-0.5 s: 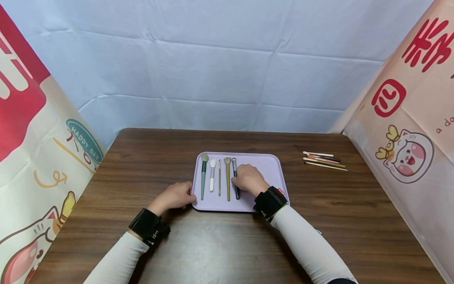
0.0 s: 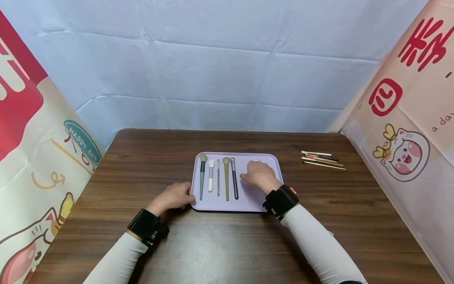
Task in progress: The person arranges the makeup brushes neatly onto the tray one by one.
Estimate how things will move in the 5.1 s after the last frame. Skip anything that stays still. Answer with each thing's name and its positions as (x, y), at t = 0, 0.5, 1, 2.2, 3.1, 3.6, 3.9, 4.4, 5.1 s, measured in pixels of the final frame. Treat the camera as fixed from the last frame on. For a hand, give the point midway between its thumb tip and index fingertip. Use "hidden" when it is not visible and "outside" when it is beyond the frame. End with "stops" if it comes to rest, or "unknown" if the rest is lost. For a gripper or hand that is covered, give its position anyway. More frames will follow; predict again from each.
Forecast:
right hand: (251, 177) (268, 169) (280, 167) (305, 167) (318, 167) (324, 166) stops

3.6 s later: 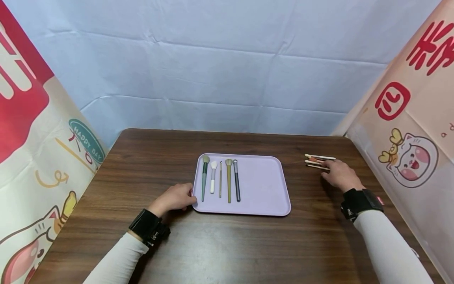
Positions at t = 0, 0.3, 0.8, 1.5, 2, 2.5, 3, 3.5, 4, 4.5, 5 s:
thin white makeup brush: (328, 169) (328, 169) (327, 169) (328, 171) (329, 170) (328, 173) (323, 176) (315, 176) (311, 178) (304, 178) (295, 179)
right hand: (328, 170) (329, 170) (329, 171) (330, 170) (333, 170) (332, 172) (325, 173) (317, 172) (313, 174) (307, 173) (298, 175)

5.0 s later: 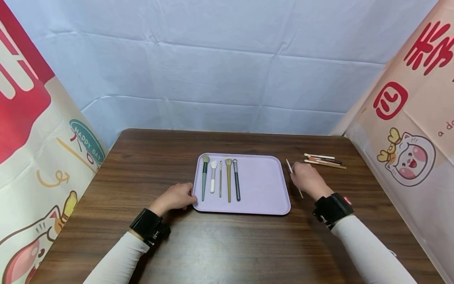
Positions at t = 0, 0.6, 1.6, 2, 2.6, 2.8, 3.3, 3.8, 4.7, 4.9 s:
thin white makeup brush: (294, 178) (281, 180) (259, 178) (254, 178) (249, 180) (249, 180) stops
right hand: (298, 174) (286, 174) (265, 173) (260, 174) (256, 175) (255, 175) (253, 175) stops

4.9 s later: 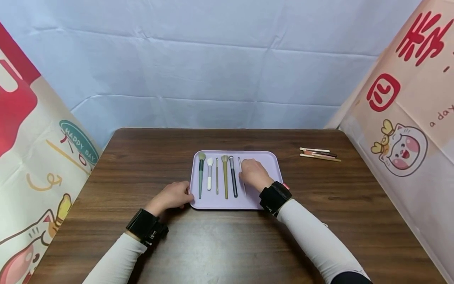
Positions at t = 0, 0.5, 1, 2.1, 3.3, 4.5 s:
right hand: (248, 174) (253, 172) (256, 167) (276, 164) (295, 164) (311, 164)

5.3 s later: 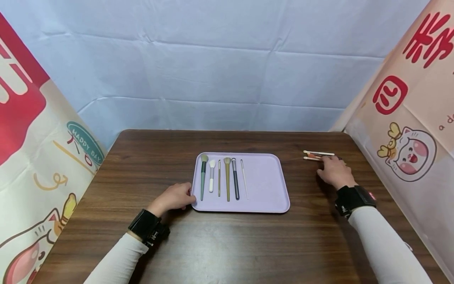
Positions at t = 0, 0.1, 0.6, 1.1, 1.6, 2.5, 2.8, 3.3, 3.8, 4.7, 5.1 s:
slim olive makeup brush with white tip: (324, 160) (324, 160) (324, 160) (325, 161) (324, 162) (325, 163) (323, 163) (318, 165) (309, 166) (299, 171) (291, 172)
right hand: (325, 164) (326, 165) (328, 164) (328, 162) (329, 162) (328, 162) (326, 162) (321, 162) (313, 166) (301, 168) (294, 170)

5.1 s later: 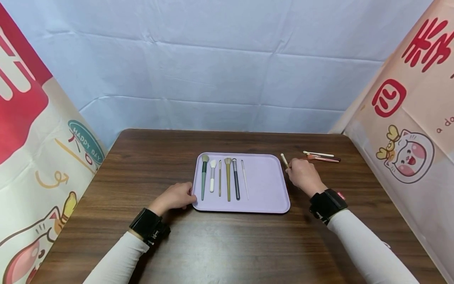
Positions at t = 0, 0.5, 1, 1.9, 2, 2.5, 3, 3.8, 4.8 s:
slim olive makeup brush with white tip: (291, 173) (280, 176) (269, 177) (257, 178) (257, 179) (256, 179) stops
right hand: (294, 170) (284, 173) (272, 175) (261, 176) (261, 176) (260, 176) (259, 176) (257, 178) (263, 175)

